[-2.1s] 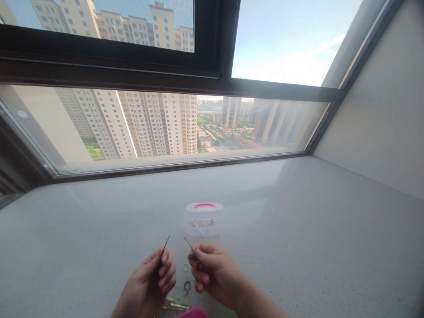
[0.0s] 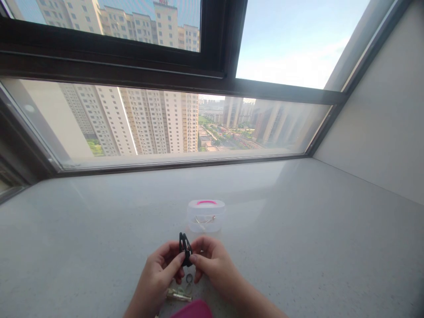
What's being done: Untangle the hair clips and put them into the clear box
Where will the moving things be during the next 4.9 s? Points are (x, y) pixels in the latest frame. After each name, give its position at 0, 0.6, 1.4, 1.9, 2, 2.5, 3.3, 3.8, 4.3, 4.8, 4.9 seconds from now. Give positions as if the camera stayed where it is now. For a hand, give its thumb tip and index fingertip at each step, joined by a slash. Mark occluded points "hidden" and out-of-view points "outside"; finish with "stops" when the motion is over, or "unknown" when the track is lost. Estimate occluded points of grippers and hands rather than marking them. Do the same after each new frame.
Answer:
black snap hair clip: (182, 247) (181, 248) (183, 248) (185, 248) (185, 248) (183, 246) (184, 246) (199, 229) (199, 220) stops
black snap hair clip: (187, 250) (187, 250) (187, 249) (187, 249) (187, 250) (184, 247) (185, 247) (200, 229) (200, 220) stops
pink oval plastic tray: (193, 312) (193, 312) (193, 312) (193, 312) (193, 312) (193, 312) (193, 312) (193, 312) (193, 312) (193, 312) outside
left hand: (191, 254)/(189, 251) (188, 252)/(190, 251) (190, 257)/(194, 252) (189, 257)/(194, 248) (189, 256)/(194, 246) (186, 253)/(190, 245) (187, 252)/(190, 255) (184, 249)/(185, 254) (172, 243)/(173, 243) (174, 245)/(173, 246) (175, 246)/(174, 246)
right hand: (187, 258)/(190, 253) (186, 256)/(192, 255) (187, 257)/(187, 253) (186, 257)/(184, 251) (185, 257)/(185, 252) (186, 258)/(189, 259) (186, 260)/(192, 267) (201, 238)/(203, 245) (202, 238)/(200, 230) (180, 313)/(176, 294) (181, 299)/(178, 293)

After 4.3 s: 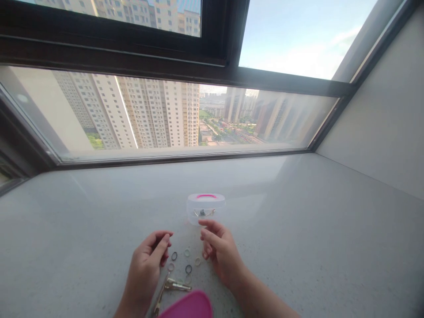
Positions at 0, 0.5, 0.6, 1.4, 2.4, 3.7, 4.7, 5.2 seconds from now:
gold alligator hair clip: (178, 285) (176, 286) (175, 284) (181, 275) (176, 283) (197, 244) (182, 252) (183, 260)
gold alligator hair clip: (160, 296) (160, 296) (160, 296) hidden (162, 273) (177, 248) (175, 253) (179, 259)
pink oval plastic tray: (187, 308) (187, 308) (175, 317) (179, 308) (185, 310) stops
left hand: (171, 235)/(172, 235) (173, 238)/(172, 239) (174, 239)/(173, 238) (179, 242)/(180, 251) (160, 232)/(167, 240) (175, 238)/(168, 231) (177, 239)/(172, 245) (181, 243)/(176, 253)
right hand: (201, 231)/(200, 224) (179, 301)/(175, 284) (181, 289)/(177, 283) (185, 279)/(178, 276) (186, 281)/(182, 282) (202, 229)/(201, 237) (180, 265)/(174, 258) (181, 273)/(175, 271)

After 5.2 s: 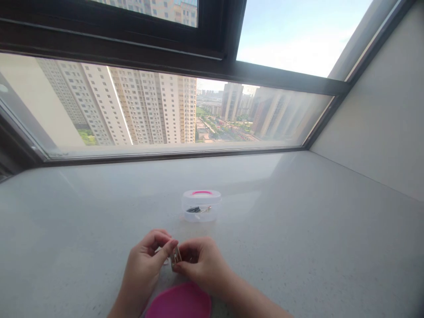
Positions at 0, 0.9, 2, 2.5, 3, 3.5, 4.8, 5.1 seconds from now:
gold alligator hair clip: (178, 256) (190, 237) (188, 238) (189, 236) (191, 236) (190, 236) (185, 236) (182, 237)
gold alligator hair clip: (174, 256) (186, 237) (184, 237) (185, 236) (182, 237) (178, 236) stops
left hand: (176, 240)/(171, 249) (186, 253)/(189, 235) (187, 254)/(188, 239) (184, 248)/(187, 239) (185, 246)/(187, 244) (182, 243)/(182, 249) stops
right hand: (176, 270)/(169, 268) (182, 250)/(181, 245) (181, 251)/(180, 248) (181, 247)/(182, 249) (184, 242)/(182, 244) (189, 232)/(181, 242) (180, 252)/(180, 250) (178, 251)/(181, 250)

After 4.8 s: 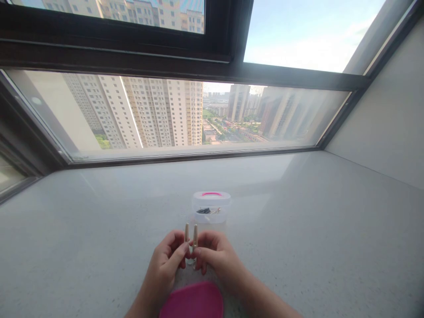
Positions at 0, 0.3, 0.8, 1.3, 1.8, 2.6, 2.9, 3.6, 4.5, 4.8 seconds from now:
left hand: (190, 242)/(191, 246) (192, 244)/(192, 247) (192, 242)/(195, 244) (194, 244)/(194, 251) (192, 243)/(195, 245) (187, 236)/(187, 239) (186, 236)/(186, 238) (183, 236)/(184, 231) (186, 237)/(181, 217) (185, 237)/(182, 218)
right hand: (191, 252)/(191, 250) (190, 251)/(192, 250) (191, 249)/(194, 247) (193, 252)/(194, 251) (191, 247)/(193, 248) (195, 243)/(195, 242) (194, 243)/(194, 242) (192, 244)/(194, 242) (194, 247)/(196, 220) (195, 246)/(196, 220)

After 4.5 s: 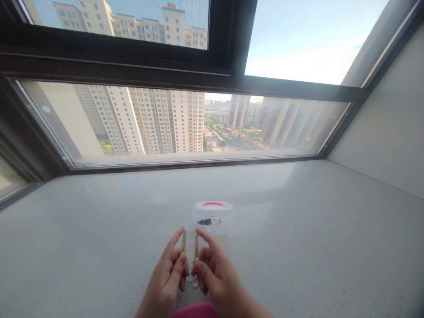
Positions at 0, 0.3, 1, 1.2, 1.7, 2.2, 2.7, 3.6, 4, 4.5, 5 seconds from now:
gold alligator hair clip: (196, 247) (197, 248) (196, 247) (196, 248) (196, 247) (198, 247) (198, 247) (204, 250) (201, 256) (203, 243) (200, 245)
left hand: (187, 251)/(182, 228) (186, 251)/(183, 229) (188, 253)/(185, 231) (188, 252)/(185, 230) (187, 252)/(184, 230) (187, 252)/(185, 230) (187, 252)/(185, 229) (190, 252)/(193, 251) (191, 253)/(192, 264) (189, 250)/(188, 267) (191, 254)/(193, 264)
right hand: (195, 262)/(198, 232) (196, 262)/(197, 232) (194, 260)/(196, 233) (195, 259)/(196, 232) (194, 260)/(197, 232) (194, 259)/(198, 233) (194, 263)/(199, 236) (196, 254)/(191, 249) (195, 258)/(189, 246) (199, 252)/(191, 259) (200, 255)/(193, 270)

